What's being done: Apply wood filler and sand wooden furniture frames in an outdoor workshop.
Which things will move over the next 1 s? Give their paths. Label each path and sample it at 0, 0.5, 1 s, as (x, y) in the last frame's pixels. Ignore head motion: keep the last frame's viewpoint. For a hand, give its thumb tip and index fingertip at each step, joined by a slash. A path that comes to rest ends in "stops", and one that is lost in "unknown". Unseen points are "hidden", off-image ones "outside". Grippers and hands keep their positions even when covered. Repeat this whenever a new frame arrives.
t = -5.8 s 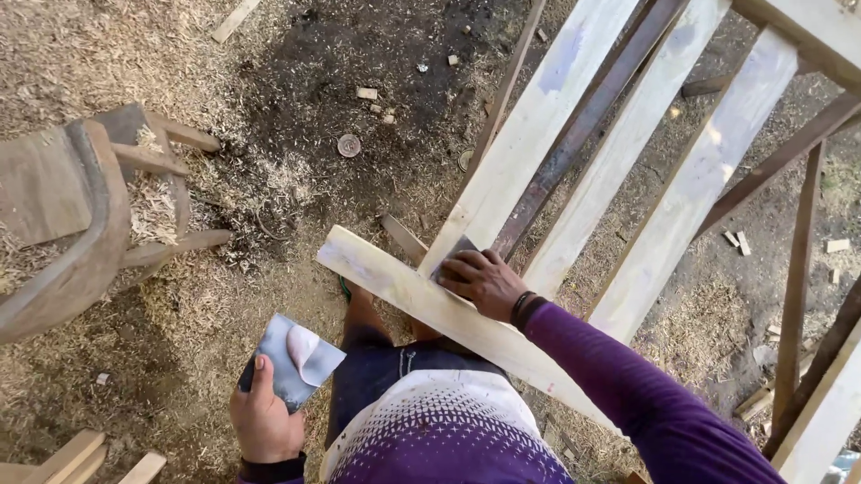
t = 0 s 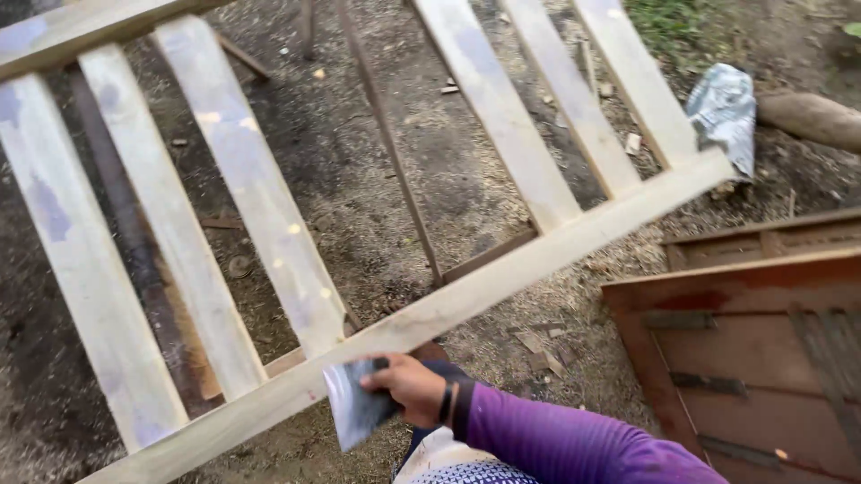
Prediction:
flat metal putty scraper: (357, 401) outside outside
right hand: (363, 381)/(347, 370) outside/(419, 465) outside

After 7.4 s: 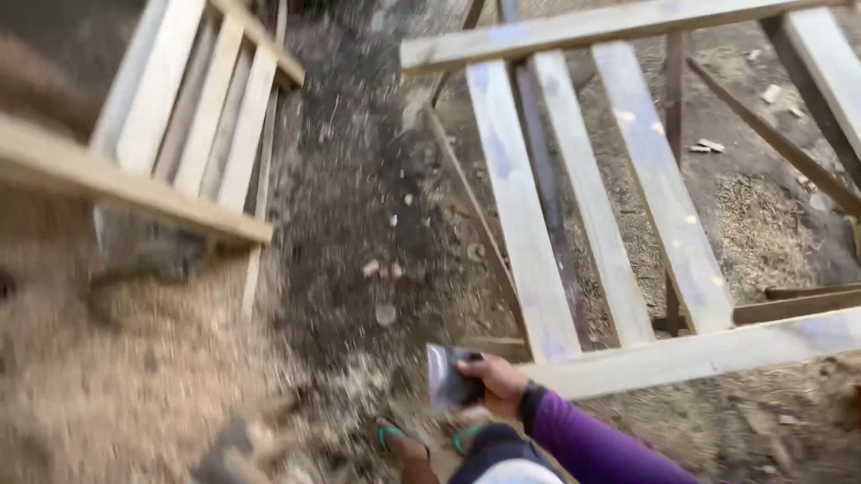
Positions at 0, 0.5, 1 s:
flat metal putty scraper: (453, 376) (419, 305) (393, 215)
right hand: (460, 361)/(446, 362) (434, 298)/(420, 295) (410, 209)/(405, 206)

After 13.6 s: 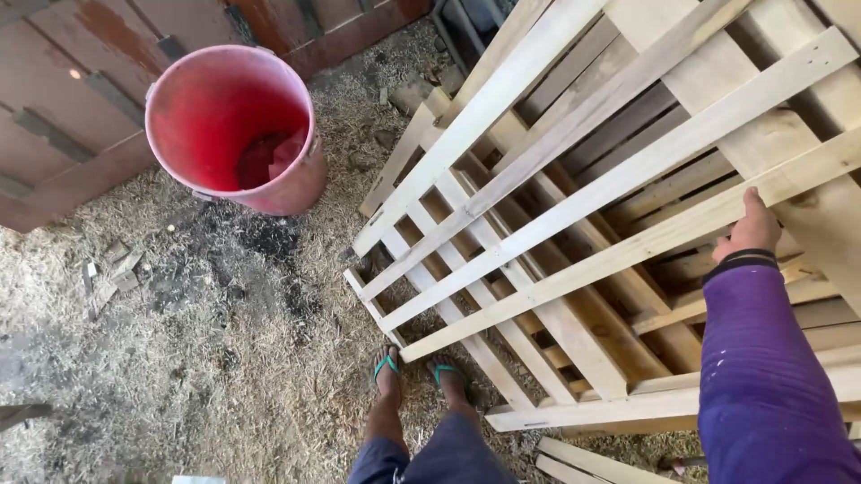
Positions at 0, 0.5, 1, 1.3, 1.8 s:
narrow wooden frame with long slats: (612, 188) (622, 201) (551, 297) (612, 127) (370, 29)
right hand: (755, 187)/(747, 191) (752, 232)/(771, 224) outside (646, 317)/(659, 278) (454, 154)/(428, 144)

